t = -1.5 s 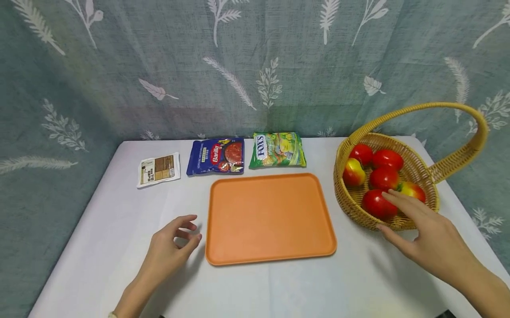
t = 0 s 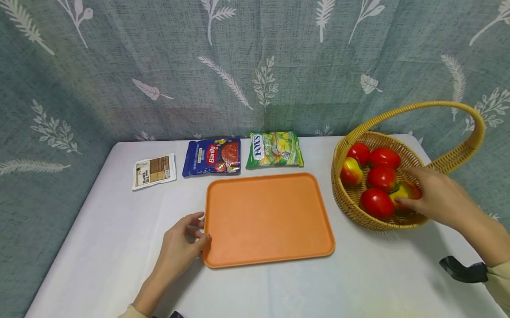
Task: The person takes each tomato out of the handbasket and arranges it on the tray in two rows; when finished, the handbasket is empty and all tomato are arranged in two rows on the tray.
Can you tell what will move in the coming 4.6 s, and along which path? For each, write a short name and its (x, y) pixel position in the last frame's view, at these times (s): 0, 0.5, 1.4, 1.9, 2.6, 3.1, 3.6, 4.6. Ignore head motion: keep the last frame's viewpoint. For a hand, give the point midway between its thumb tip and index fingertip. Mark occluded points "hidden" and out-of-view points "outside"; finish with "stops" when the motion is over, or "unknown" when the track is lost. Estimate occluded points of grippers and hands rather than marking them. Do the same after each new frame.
yellow-red tomato with green stem: (406, 194) (401, 191) (402, 189) (406, 190) (398, 188) (385, 189) (371, 190) (339, 188)
right hand: (390, 186) (386, 191) (389, 192) (394, 190) (387, 189) (374, 191) (362, 190) (333, 190)

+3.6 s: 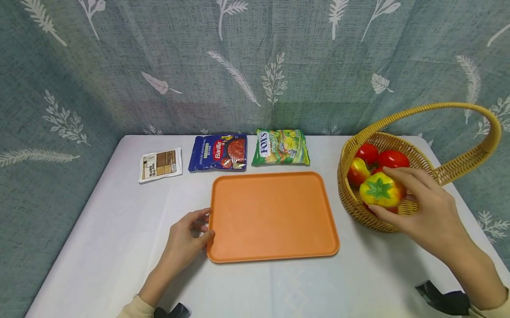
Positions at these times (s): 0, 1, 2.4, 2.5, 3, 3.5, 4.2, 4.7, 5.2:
yellow-red tomato with green stem: (382, 192) (351, 189) (322, 186) (321, 186) (313, 186) (309, 184) (304, 183) stops
right hand: (370, 191) (340, 190) (312, 185) (310, 185) (304, 185) (299, 183) (295, 180) stops

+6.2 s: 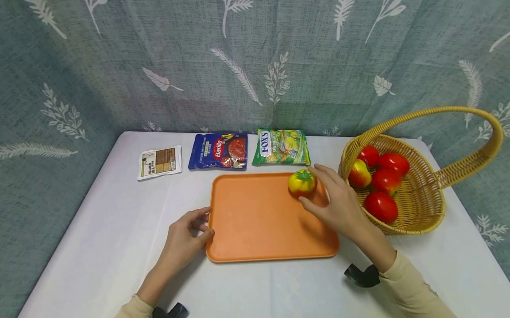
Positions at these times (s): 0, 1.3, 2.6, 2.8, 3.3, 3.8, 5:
right hand: (297, 185) (339, 194) (358, 172) (357, 169) (354, 165) (348, 166) (349, 173)

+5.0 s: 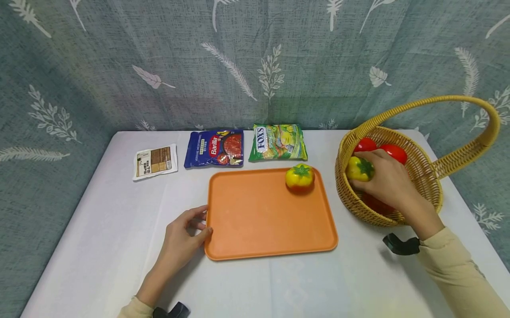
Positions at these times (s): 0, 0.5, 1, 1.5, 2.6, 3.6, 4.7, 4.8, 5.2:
yellow-red tomato with green stem: (360, 170) (368, 172) (373, 176) (371, 181) (335, 199) (312, 215) stops
right hand: (346, 167) (355, 171) (358, 175) (356, 182) (320, 200) (297, 216) (294, 216) (294, 214) (298, 211)

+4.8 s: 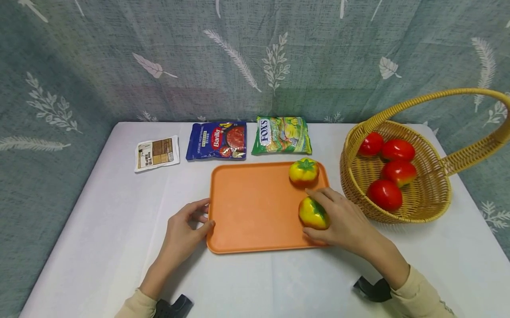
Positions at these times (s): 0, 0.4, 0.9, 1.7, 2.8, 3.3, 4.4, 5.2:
right hand: (297, 210) (302, 207) (312, 208) (332, 200) (371, 194) (377, 191) (373, 190) (368, 189)

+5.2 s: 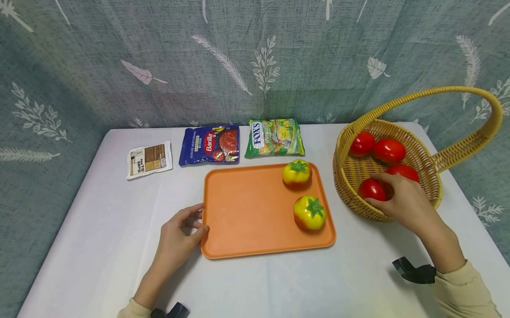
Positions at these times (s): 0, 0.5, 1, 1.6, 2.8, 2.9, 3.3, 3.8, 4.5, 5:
red tomato: (374, 192) (376, 190) (382, 187) (383, 182) (368, 184) (365, 184) (354, 185) (340, 184) (324, 180) (312, 178)
right hand: (361, 188) (364, 187) (370, 185) (369, 179) (354, 184) (351, 184) (339, 185) (327, 183) (310, 180) (299, 179)

